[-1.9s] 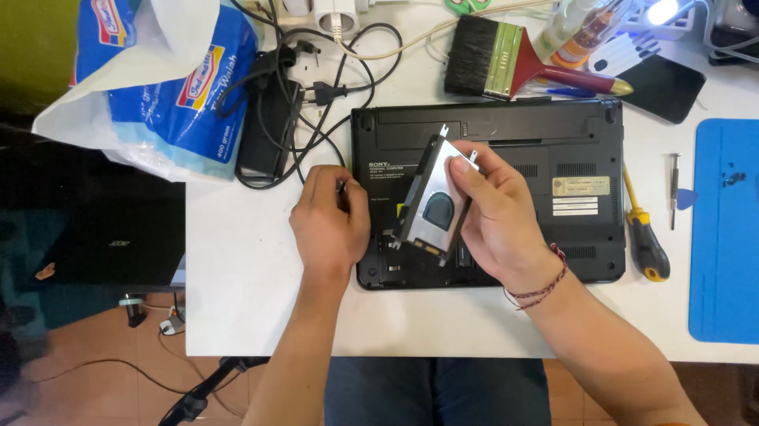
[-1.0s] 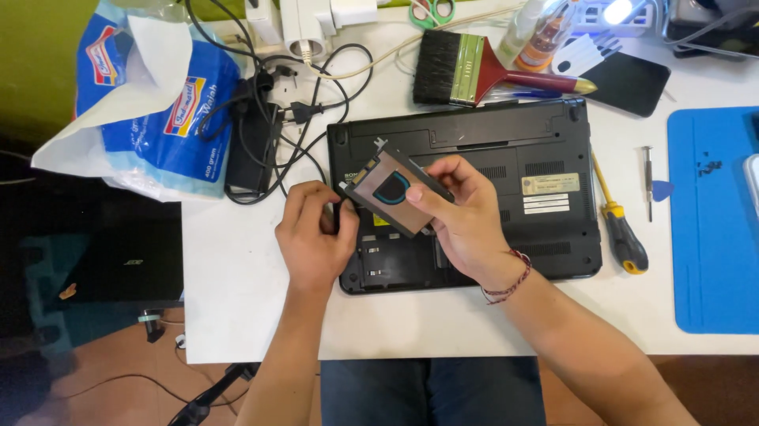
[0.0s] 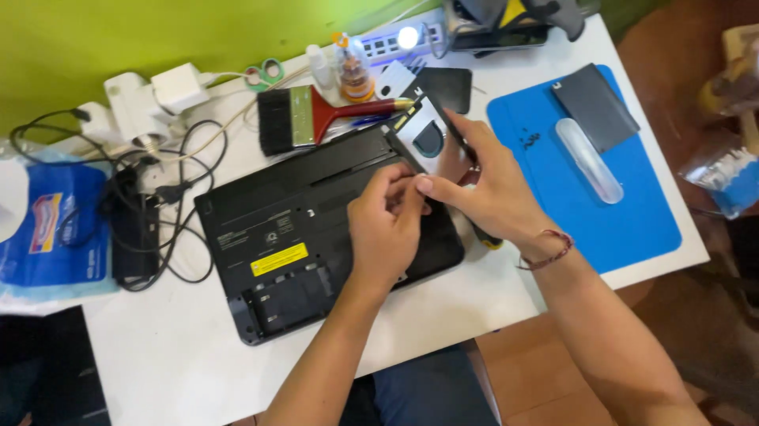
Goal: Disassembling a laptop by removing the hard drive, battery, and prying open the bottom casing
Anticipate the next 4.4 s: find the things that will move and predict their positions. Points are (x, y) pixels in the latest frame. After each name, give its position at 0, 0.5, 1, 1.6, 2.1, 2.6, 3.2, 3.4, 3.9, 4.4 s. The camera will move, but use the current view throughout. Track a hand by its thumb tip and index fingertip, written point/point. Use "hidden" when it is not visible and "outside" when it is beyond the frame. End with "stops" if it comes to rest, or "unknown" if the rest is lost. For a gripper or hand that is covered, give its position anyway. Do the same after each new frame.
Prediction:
hard drive in silver caddy: (429, 142) (609, 96) (598, 96) (594, 107) stops
left hand: (423, 181)/(418, 171) (555, 170)/(549, 133) (521, 169)/(529, 147) (379, 187)/(385, 186) (263, 266)/(253, 233) (296, 299)/(255, 255) (297, 311)/(263, 264) (287, 312)/(260, 264) (280, 311)/(253, 265) (280, 308)/(257, 265)
right hand: (423, 182)/(449, 114) (587, 121)/(631, 83) (578, 116)/(613, 77) (446, 158)/(448, 152) (370, 248)/(362, 237) (379, 259)/(378, 234) (379, 259)/(374, 227) stops

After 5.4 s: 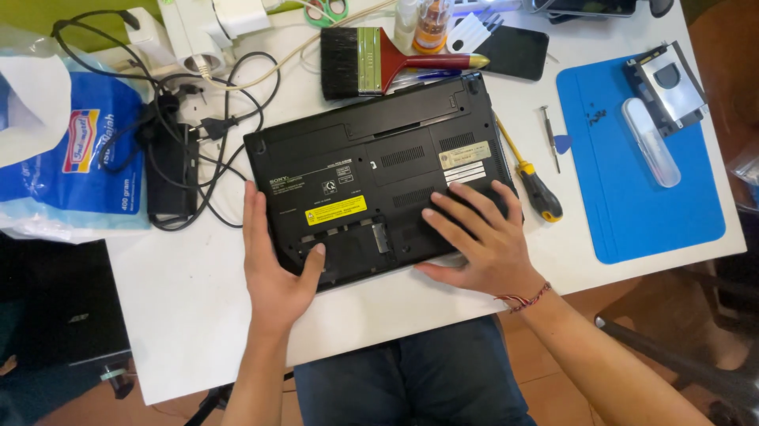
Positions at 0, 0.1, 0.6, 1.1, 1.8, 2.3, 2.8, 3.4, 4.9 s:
left hand: (316, 243)/(257, 193) (309, 241)/(253, 194) (310, 239)/(265, 200) (353, 268)/(322, 234) (366, 279)/(347, 283) (367, 280)/(347, 282) (362, 284)/(343, 284) (365, 282)/(344, 286) (271, 250)/(276, 256)
right hand: (413, 262)/(420, 215) (411, 261)/(417, 221) (410, 262)/(415, 227) (411, 260)/(416, 228) (412, 262)/(423, 231) (415, 261)/(425, 232) (424, 257)/(432, 242) (438, 246)/(433, 252) (475, 201)/(483, 172)

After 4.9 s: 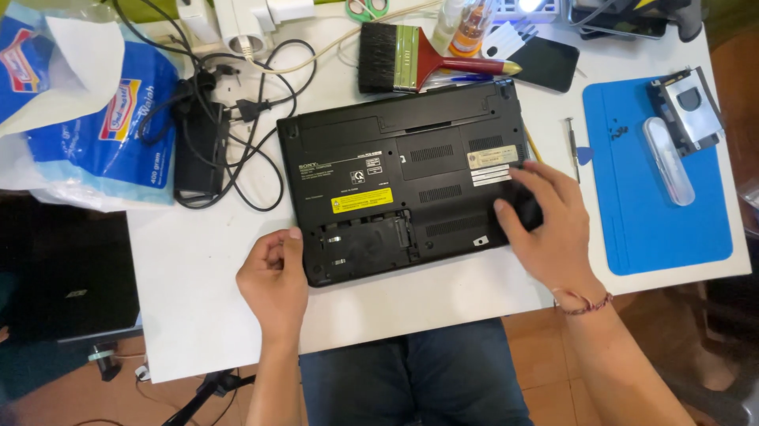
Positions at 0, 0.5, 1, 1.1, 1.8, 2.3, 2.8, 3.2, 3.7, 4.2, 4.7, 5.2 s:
black Sony laptop: (408, 182) (408, 182) (408, 182) (408, 183) (408, 183) (406, 183) (385, 199) (374, 201) (373, 191) stops
left hand: (291, 234)/(295, 240) (298, 244)/(293, 235) (301, 245)/(293, 236) (302, 245)/(293, 236) (302, 246)/(294, 237) (299, 239)/(292, 232) (278, 259)/(271, 253) (265, 259)/(253, 250) (404, 250)/(372, 211) (490, 255)/(511, 219) (495, 259)/(510, 218) (505, 254)/(509, 230)
right hand: (500, 201)/(511, 172) (498, 115)/(520, 89) (480, 135)/(519, 92) (482, 136)/(521, 95) (488, 134)/(519, 105) (506, 203)/(532, 164) (475, 224)/(504, 182) (464, 226)/(491, 193) (524, 192)/(522, 179) (527, 196)/(525, 176) (601, 152)/(597, 148) (592, 155)/(592, 138)

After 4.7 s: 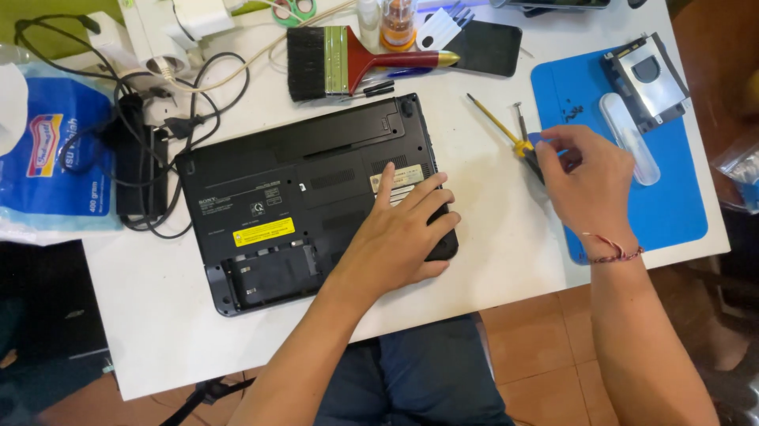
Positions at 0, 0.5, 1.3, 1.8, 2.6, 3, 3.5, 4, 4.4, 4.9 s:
blue pry pick: (535, 140) (539, 140) (467, 137) (441, 165) (440, 156) (442, 153) (438, 148) (438, 147) (436, 143) (441, 113)
left hand: (442, 264)/(450, 222) (450, 259)/(446, 236) (459, 252)/(450, 250) stops
right hand: (545, 143)/(542, 138) (539, 145)/(541, 126) (473, 133)/(466, 133) (445, 160)/(435, 153) (443, 152)/(457, 153) (443, 140)/(447, 136) (445, 140)/(449, 126) (442, 137)/(456, 125) (450, 134)/(467, 141) (443, 114)/(446, 106)

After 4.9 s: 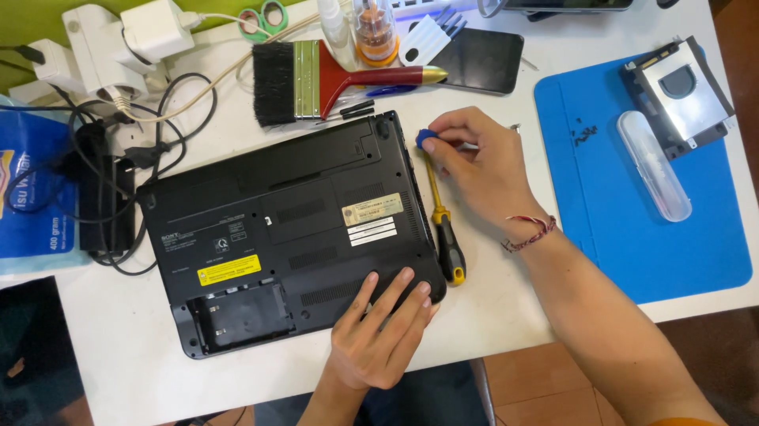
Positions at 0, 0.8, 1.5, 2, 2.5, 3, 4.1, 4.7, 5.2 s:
blue pry pick: (426, 140) (412, 132) (412, 138) (413, 139) (411, 139) (411, 139) (445, 133) (435, 132) (435, 132)
right hand: (426, 142)/(430, 133) (416, 128)/(414, 120) (414, 131)/(414, 130) (415, 132)/(416, 129) (414, 133)/(415, 132) (411, 136)/(413, 134) (440, 123)/(437, 120) (414, 132)/(424, 140) (412, 131)/(416, 144)

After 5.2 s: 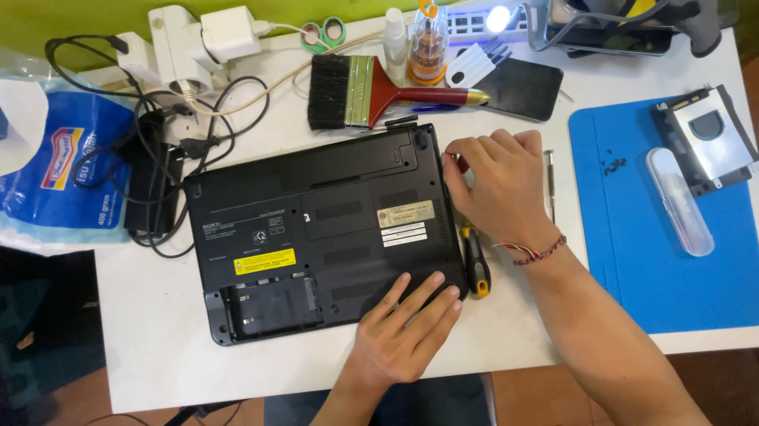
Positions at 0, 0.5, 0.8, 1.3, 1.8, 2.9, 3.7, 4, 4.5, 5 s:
long black laptop battery: (312, 167) (312, 167) (312, 167) (312, 167) (312, 167) (312, 167) (312, 167) (310, 166) (304, 168) (292, 150)
left hand: (452, 312)/(458, 308) (425, 328)/(423, 289) (335, 275)/(324, 240) (227, 244)/(188, 225) (222, 246)/(187, 227) (254, 168)/(246, 153) (270, 174)/(273, 155) (272, 169)/(274, 155) (271, 170)/(278, 154) (256, 163)/(268, 154)
right hand: (451, 148)/(454, 159) (473, 138)/(476, 132) (467, 159)/(466, 155) (376, 187)/(378, 138) (375, 173)/(381, 134) (396, 156)/(391, 127) (391, 152)/(388, 124) (342, 170)/(337, 146) (344, 178)/(329, 159) (329, 151)/(330, 139)

